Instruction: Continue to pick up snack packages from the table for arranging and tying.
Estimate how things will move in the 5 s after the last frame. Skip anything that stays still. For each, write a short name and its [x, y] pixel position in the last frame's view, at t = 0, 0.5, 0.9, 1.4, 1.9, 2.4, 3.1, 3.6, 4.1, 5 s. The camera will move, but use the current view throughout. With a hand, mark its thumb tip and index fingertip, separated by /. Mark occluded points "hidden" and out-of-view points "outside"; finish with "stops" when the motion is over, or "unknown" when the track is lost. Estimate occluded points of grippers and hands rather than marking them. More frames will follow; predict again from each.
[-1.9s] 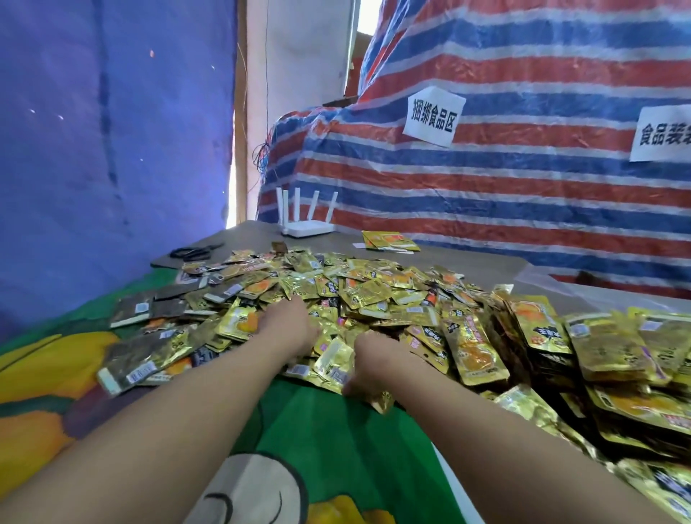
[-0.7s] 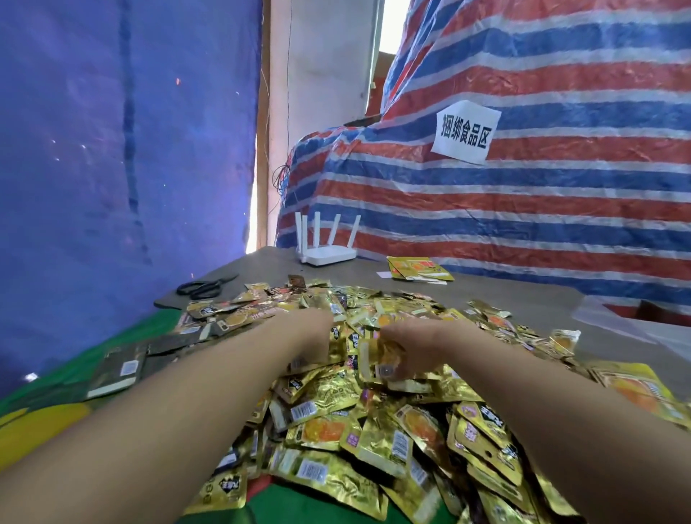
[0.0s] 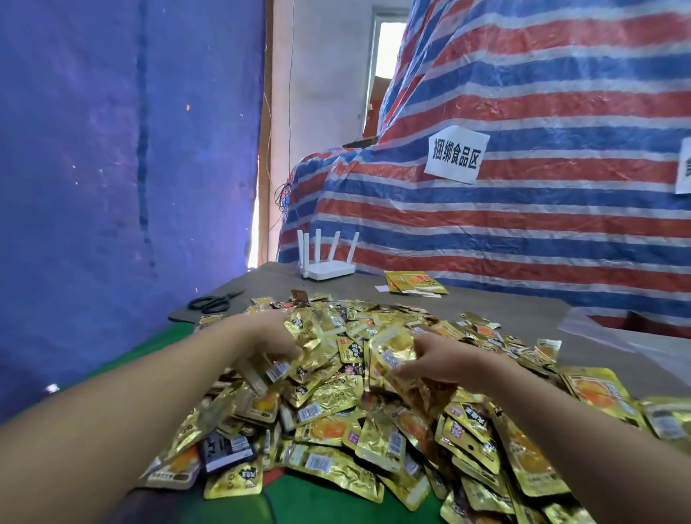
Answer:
stack of gold snack packets: [393, 359] [352, 447] [388, 451] [359, 489] outside outside outside outside outside outside
left hand: [299, 355]/[289, 318] [333, 431]/[330, 403] [366, 420]/[362, 427] [342, 462]/[343, 469] [293, 497]/[279, 476] outside outside/[358, 521] outside outside outside
right hand: [393, 375]/[404, 366] [368, 476]/[363, 446] [380, 464]/[381, 448] [357, 481]/[364, 468] outside outside/[417, 493] outside outside outside outside

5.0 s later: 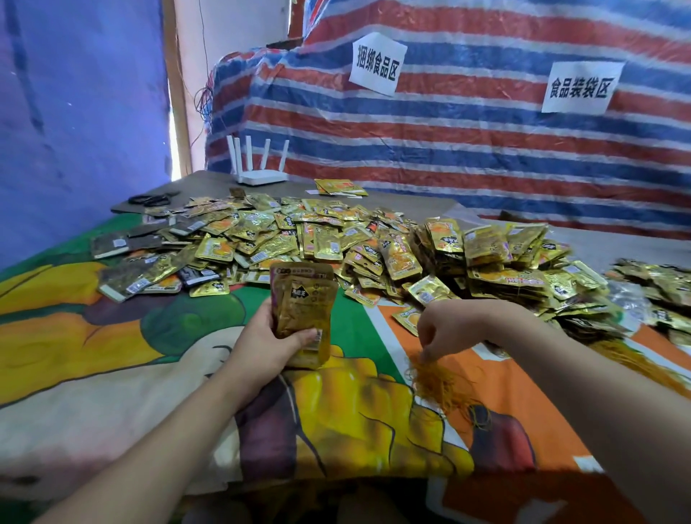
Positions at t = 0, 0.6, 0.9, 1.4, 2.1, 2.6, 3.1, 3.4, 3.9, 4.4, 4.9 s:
stack of gold snack packets: [303, 313] [303, 313] [306, 317] [307, 320] [304, 317] [305, 317] [336, 307] [308, 302] [283, 307] [328, 307] [385, 283]
yellow rubber band: [423, 362] [430, 342] [428, 318] [419, 334] [389, 310] [388, 295] [323, 271] [309, 297] [283, 301] [328, 297] hidden
left hand: [317, 333]/[302, 303] [316, 333]/[305, 303] [318, 335]/[306, 306] [316, 334]/[309, 309] [315, 331]/[311, 308] [315, 329]/[310, 307] [333, 326]/[326, 297] [314, 320]/[303, 296] [294, 308]/[288, 300] [338, 317]/[316, 302] [343, 251]/[342, 265]
right hand: [415, 355]/[426, 350] [422, 322]/[425, 331] [420, 304]/[424, 306] [418, 322]/[419, 330] [390, 299]/[389, 302] [392, 294]/[380, 279] [308, 283]/[309, 256] [311, 299]/[321, 283] [317, 292]/[319, 288] [332, 298]/[325, 296] [396, 258]/[390, 274]

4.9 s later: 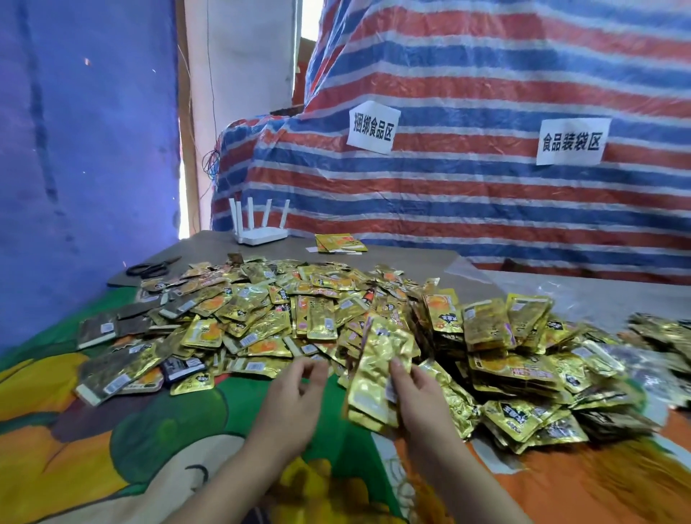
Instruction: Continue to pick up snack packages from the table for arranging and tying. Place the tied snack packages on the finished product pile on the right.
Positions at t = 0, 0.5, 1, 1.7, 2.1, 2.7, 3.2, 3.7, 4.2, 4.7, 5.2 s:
stack of gold snack packets: [380, 373] [463, 306] [427, 302] [459, 307] stops
stack of gold snack packets: hidden hidden hidden hidden hidden [298, 382] [295, 325] [304, 322] [306, 331] [313, 321] [289, 322]
left hand: [327, 362]/[328, 369] [302, 399]/[295, 390] [301, 400]/[295, 400] [269, 384]/[270, 370] [252, 396]/[267, 362] [257, 403]/[258, 375] [251, 360]/[262, 338] [273, 345]/[275, 337] [252, 363]/[265, 351] [268, 361]/[274, 343] [269, 323]/[267, 317]
right hand: [387, 357]/[383, 368] [463, 289]/[473, 296] [415, 285]/[426, 294] [299, 394]/[312, 373] [287, 401]/[298, 383] [303, 383]/[317, 374] [314, 329]/[321, 311] [319, 322]/[321, 313] [314, 326]/[318, 313] [307, 311]/[309, 306] [307, 300]/[317, 301]

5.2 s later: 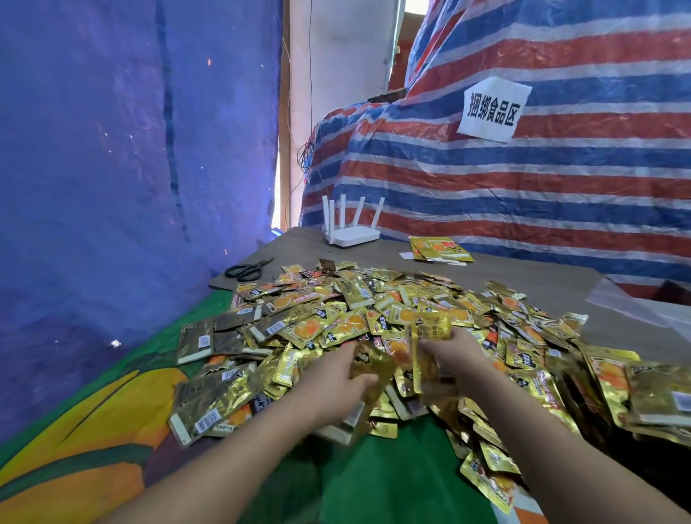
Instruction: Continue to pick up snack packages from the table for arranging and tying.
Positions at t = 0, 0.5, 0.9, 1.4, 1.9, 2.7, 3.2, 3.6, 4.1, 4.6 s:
stack of gold snack packets: [397, 373] [371, 373] [372, 375] [403, 514] outside outside outside outside outside outside
left hand: [375, 377]/[373, 367] [341, 386]/[337, 364] [337, 360]/[318, 335] [386, 508]/[371, 449] outside outside outside stops
right hand: [418, 342]/[429, 342] [398, 366]/[409, 350] [409, 354]/[417, 353] [385, 513]/[403, 470] outside outside outside outside outside outside

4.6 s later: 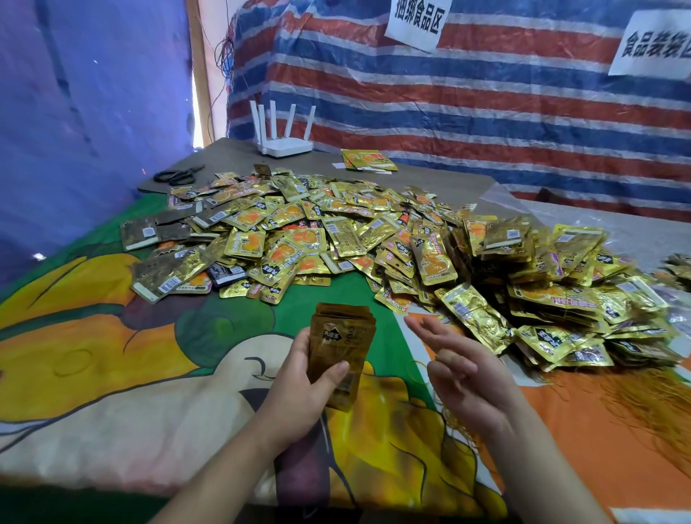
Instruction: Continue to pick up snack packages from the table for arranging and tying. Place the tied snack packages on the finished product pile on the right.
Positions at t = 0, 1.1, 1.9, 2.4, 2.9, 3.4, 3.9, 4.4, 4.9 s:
stack of gold snack packets: [340, 352] [325, 333] [353, 330] [444, 259] [436, 257] stops
stack of gold snack packets: hidden hidden hidden hidden hidden hidden hidden [296, 266] [277, 275]
yellow rubber band: [430, 337] [335, 326] [352, 325] hidden hidden hidden hidden hidden hidden
left hand: [346, 362]/[334, 334] [333, 334]/[321, 309] [360, 330]/[341, 320] [333, 312]/[328, 307] [333, 318]/[335, 316] [331, 318]/[333, 321] [327, 294]/[324, 305] [293, 257]/[276, 247] [272, 260]/[244, 237]
right hand: [425, 340]/[414, 323] [338, 337]/[356, 325] [364, 322]/[355, 320] [452, 245]/[456, 248] [454, 236]/[459, 231] [455, 239]/[456, 235] [386, 268]/[387, 276] [313, 256]/[316, 256] [297, 272]/[306, 255]

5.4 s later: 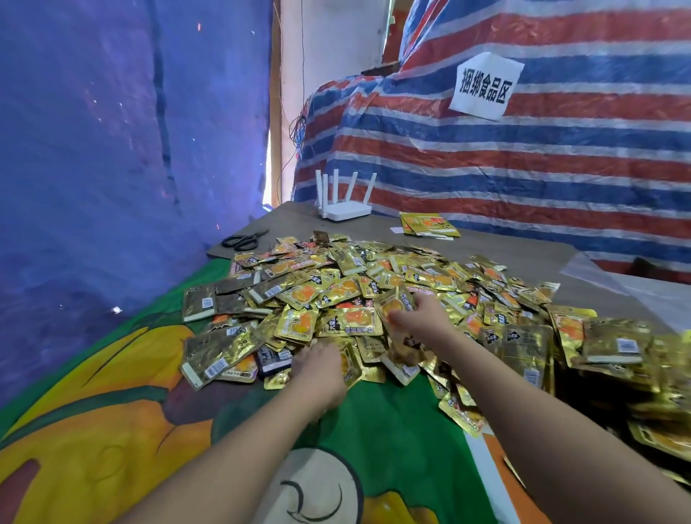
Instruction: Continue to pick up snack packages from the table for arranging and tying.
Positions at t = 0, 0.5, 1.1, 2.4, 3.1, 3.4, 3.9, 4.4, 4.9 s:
stack of gold snack packets: [389, 335] [369, 340] [363, 325] [372, 372] [419, 486] [418, 490] [410, 502] [396, 496] [405, 502]
yellow rubber band: hidden hidden hidden hidden hidden hidden outside [482, 478] [476, 448]
left hand: [336, 387]/[329, 353] [329, 392]/[345, 353] [327, 331]/[315, 315] [373, 359]/[362, 346] outside/[396, 446] outside/[406, 467] outside/[399, 464] outside/[398, 468] [413, 521]/[399, 465]
right hand: [391, 313]/[399, 309] [393, 323]/[396, 320] [394, 324]/[403, 322] [397, 345]/[398, 335] [394, 506]/[412, 484] [405, 509]/[416, 475] [505, 511]/[513, 508] [467, 483]/[470, 471] [478, 463]/[483, 447]

